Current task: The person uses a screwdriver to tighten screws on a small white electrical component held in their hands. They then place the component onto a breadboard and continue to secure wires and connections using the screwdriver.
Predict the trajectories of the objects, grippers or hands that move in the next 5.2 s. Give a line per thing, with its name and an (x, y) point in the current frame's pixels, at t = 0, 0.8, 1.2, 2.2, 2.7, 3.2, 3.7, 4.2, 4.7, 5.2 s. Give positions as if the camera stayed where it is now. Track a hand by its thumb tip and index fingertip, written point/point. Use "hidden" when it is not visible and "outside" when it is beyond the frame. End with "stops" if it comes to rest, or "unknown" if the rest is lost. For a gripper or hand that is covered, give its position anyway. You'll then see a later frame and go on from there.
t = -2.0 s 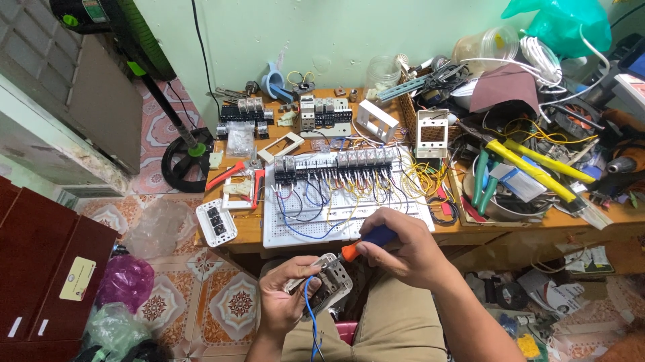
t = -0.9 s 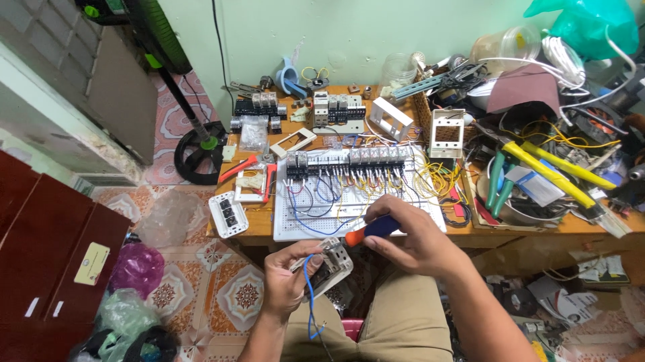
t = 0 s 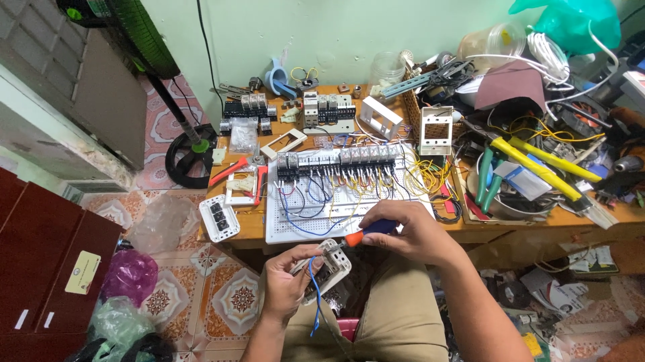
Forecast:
screwdriver with blue and orange handle: (360, 236) (365, 237) (364, 239) (361, 240) (363, 275) (368, 285) (393, 286) (394, 283) (410, 131) (391, 119)
white socket faceplate with blue and black wires: (322, 270) (326, 225) (331, 226) (318, 225) (306, 228) (292, 227) (215, 114) (272, 113) (242, 272) (242, 311)
left hand: (322, 260)/(321, 252) (328, 234)/(331, 224) (332, 235)/(336, 224) (326, 229)/(307, 203) (313, 232)/(298, 212) (300, 232)/(281, 213) (212, 121)/(178, 100) (272, 102)/(277, 84) (227, 272)/(245, 235) (218, 312)/(250, 281)
right hand: (363, 243)/(362, 230) (340, 240)/(342, 245) (341, 239)/(350, 250) (335, 251)/(346, 246) (341, 272)/(346, 276) (343, 284)/(347, 289) (382, 282)/(368, 280) (381, 285)/(371, 287) (398, 137)/(402, 128) (392, 126)/(394, 127)

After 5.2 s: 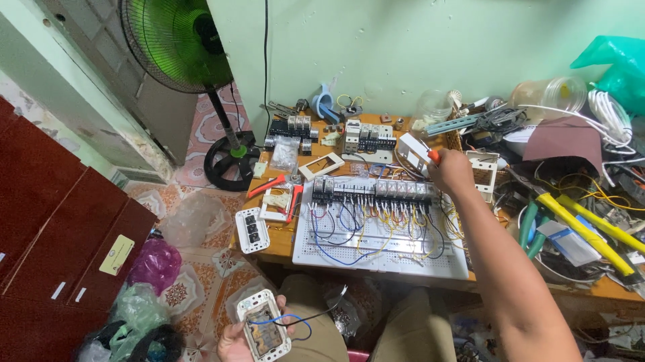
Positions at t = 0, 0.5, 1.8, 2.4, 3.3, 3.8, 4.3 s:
screwdriver with blue and orange handle: (433, 157) (445, 183) (461, 241) (430, 300) (423, 350) (421, 348) (416, 314)
white socket faceplate with blue and black wires: (263, 326) (275, 316) (276, 306) (315, 264) (320, 331) (321, 333) (359, 341)
white plastic socket mounting box: (415, 154) (413, 162) (419, 194) (381, 259) (377, 300) (367, 310) (372, 293)
left hand: (241, 323)/(274, 296) (253, 309)/(277, 285) (256, 309)/(283, 278) (315, 309)/(303, 211) (335, 345)/(348, 315) (335, 340)/(352, 318) (385, 357)/(371, 309)
right hand: (434, 164)/(435, 165) (438, 182)/(444, 166) (445, 221)/(449, 214) (410, 287)/(413, 276) (406, 330)/(408, 323) (404, 332)/(402, 322) (391, 311)/(399, 303)

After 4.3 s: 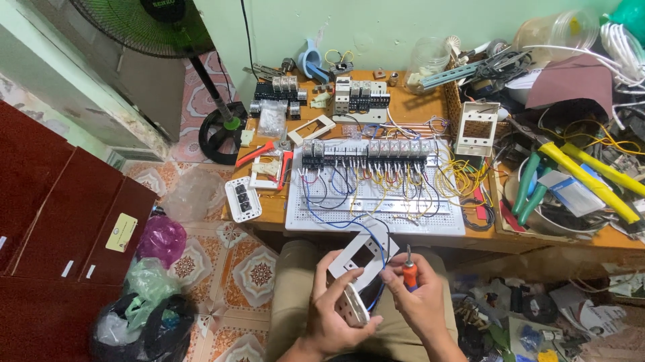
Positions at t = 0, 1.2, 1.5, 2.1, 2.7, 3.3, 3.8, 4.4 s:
screwdriver with blue and orange handle: (409, 275) (365, 293) (394, 288) (415, 291) (430, 329) (415, 331) (416, 298) (417, 315)
white socket faceplate with blue and black wires: (351, 304) (346, 343) (336, 346) (342, 358) (348, 331) (351, 329) (368, 350) (366, 333)
white plastic socket mounting box: (363, 256) (354, 286) (341, 289) (353, 304) (356, 276) (358, 275) (377, 293) (372, 281)
left hand: (377, 317)/(361, 272) (376, 343)/(354, 308) (368, 349)/(341, 309) outside/(354, 326) (382, 339)/(357, 296) (383, 335)/(359, 292) (396, 356)/(380, 317) (396, 347)/(376, 299)
right hand: (384, 273)/(392, 265) (352, 300)/(349, 306) (378, 288)/(379, 288) (398, 291)/(392, 291) (403, 330)/(396, 332) (388, 335)/(385, 341) (388, 298)/(392, 303) (397, 297)/(402, 301)

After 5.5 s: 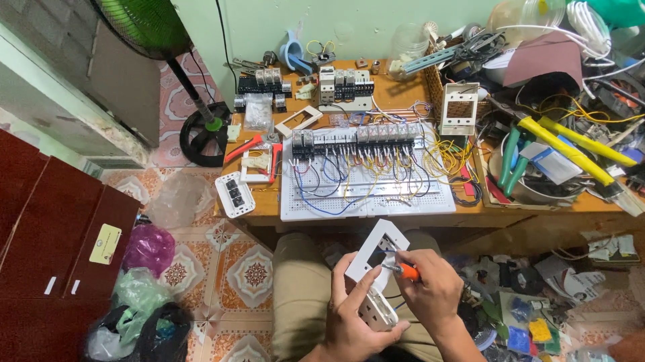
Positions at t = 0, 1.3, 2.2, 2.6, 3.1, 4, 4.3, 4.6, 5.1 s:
screwdriver with blue and orange handle: (407, 271) (416, 287) (428, 248) (409, 211) (429, 197) (393, 189) (372, 186) (377, 177) (378, 181)
white socket faceplate with blue and black wires: (376, 308) (374, 303) (344, 286) (319, 260) (303, 243) (322, 214) (328, 198) (337, 187) (338, 185)
white plastic socket mounting box: (378, 254) (377, 253) (366, 254) (368, 227) (350, 209) (364, 185) (350, 202) stops
left hand: (404, 323)/(379, 270) (401, 318)/(379, 267) (371, 305)/(361, 258) (329, 264)/(350, 226) (310, 248)/(328, 205) (343, 202)/(343, 169) (359, 201)/(339, 153) (367, 187)/(339, 140) (380, 196)/(355, 145)
right hand: (398, 261)/(400, 255) (405, 270)/(411, 274) (403, 244)/(406, 236) (388, 216)/(383, 210) (411, 187)/(410, 191) (378, 190)/(365, 173) (351, 202)/(348, 181) (363, 184)/(356, 165) (359, 201)/(357, 165)

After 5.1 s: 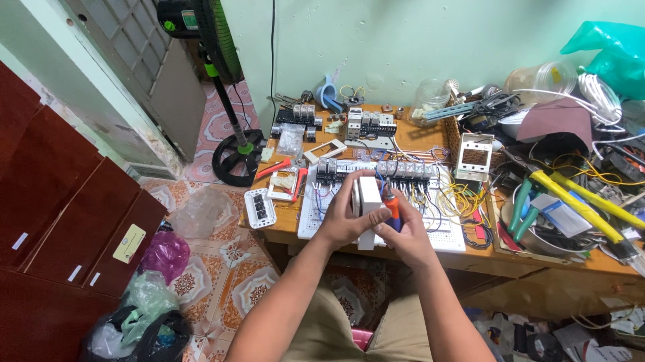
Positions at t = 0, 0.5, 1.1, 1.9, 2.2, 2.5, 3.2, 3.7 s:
screwdriver with blue and orange handle: (392, 207) (407, 199) (425, 198) (423, 191) (423, 188) (429, 189) (433, 197) (429, 199)
white socket faceplate with blue and black wires: (357, 204) (357, 210) (350, 218) (352, 198) (364, 175) (367, 177) (365, 177) (349, 151)
white plastic socket mounting box: (369, 212) (370, 220) (365, 227) (362, 208) (353, 197) (359, 195) (364, 188) (364, 188)
left hand: (393, 217)/(375, 173) (395, 232)/(382, 186) (365, 209)/(374, 187) (377, 203)/(367, 175) (382, 188)/(358, 162) (388, 188)/(362, 159) (386, 191)/(360, 162) (370, 155)/(343, 139)
right hand: (373, 222)/(375, 191) (380, 199)/(382, 198) (406, 192)/(400, 194) (406, 187)/(404, 190) (403, 186)/(403, 183) (409, 187)/(409, 184) (415, 190)/(415, 187) (412, 193)/(414, 192)

